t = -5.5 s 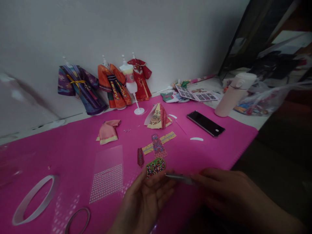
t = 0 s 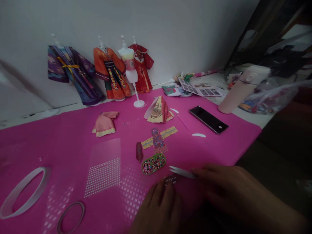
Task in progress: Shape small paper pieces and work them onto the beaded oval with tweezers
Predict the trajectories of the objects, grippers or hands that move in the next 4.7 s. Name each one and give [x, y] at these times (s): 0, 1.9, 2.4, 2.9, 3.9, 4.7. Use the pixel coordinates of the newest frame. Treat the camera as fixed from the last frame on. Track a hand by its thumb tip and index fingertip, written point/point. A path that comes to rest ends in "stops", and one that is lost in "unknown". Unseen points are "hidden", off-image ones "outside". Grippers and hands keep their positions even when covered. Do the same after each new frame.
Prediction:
metal tweezer-like scissors with red handles: [189, 175] hidden hidden [192, 181] [193, 179] hidden
left hand: [177, 210]/[177, 194] [180, 216]/[176, 191] [179, 212]/[175, 190] [175, 211]/[175, 190] [171, 203]/[171, 186] [171, 201]/[175, 184]

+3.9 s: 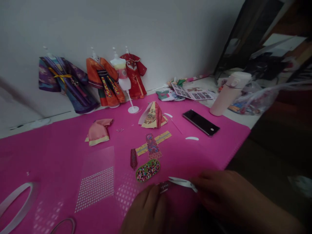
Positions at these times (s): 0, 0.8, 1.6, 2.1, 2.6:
metal tweezer-like scissors with red handles: [188, 184] hidden [175, 170] [171, 167] [171, 167]
left hand: [167, 211]/[167, 193] [165, 209]/[170, 191] [164, 204]/[161, 177] [161, 208]/[162, 180] [164, 206]/[162, 179]

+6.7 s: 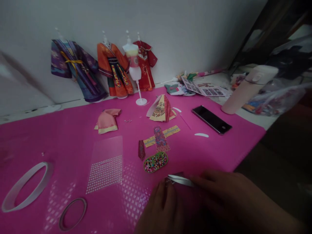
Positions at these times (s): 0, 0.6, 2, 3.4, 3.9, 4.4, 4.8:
metal tweezer-like scissors with red handles: hidden [192, 179] [192, 175] [189, 168] [183, 164] stops
left hand: [177, 208]/[177, 193] [180, 211]/[176, 193] [170, 197]/[172, 190] [156, 170]/[159, 158] stops

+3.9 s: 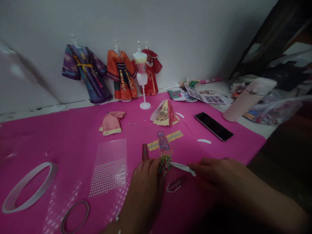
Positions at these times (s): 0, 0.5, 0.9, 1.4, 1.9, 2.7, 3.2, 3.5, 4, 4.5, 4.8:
metal tweezer-like scissors with red handles: [187, 169] [186, 169] [186, 168] [188, 173] [190, 182] [193, 199] [194, 199] [196, 186] [196, 184] [194, 187] [194, 187]
left hand: [160, 174]/[164, 162] [160, 173]/[165, 161] [160, 173]/[165, 161] [161, 173]/[167, 167] [172, 175]/[168, 186] [171, 189]/[164, 197] [175, 187]/[164, 200] [174, 177]/[166, 190] [172, 177]/[164, 188] [175, 178]/[166, 193] [175, 180]/[167, 194]
right hand: [202, 178]/[192, 178] [200, 176]/[187, 173] [202, 176]/[189, 173] [209, 189]/[200, 191] unknown

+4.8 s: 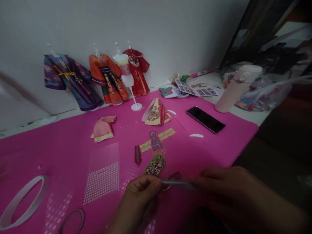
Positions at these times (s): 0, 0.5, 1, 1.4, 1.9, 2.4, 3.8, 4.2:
left hand: [163, 181]/[158, 194] [167, 181]/[162, 188] [166, 180]/[161, 189] [166, 182]/[163, 187] [167, 180]/[163, 188] [167, 180]/[163, 188] [165, 181]/[159, 195] [165, 182]/[158, 194]
right hand: [204, 203]/[192, 201] [205, 203]/[193, 200] [208, 199]/[192, 194] [208, 202]/[191, 194] [204, 198]/[190, 195] [202, 197]/[189, 194] [203, 205]/[190, 200] [204, 207]/[190, 200]

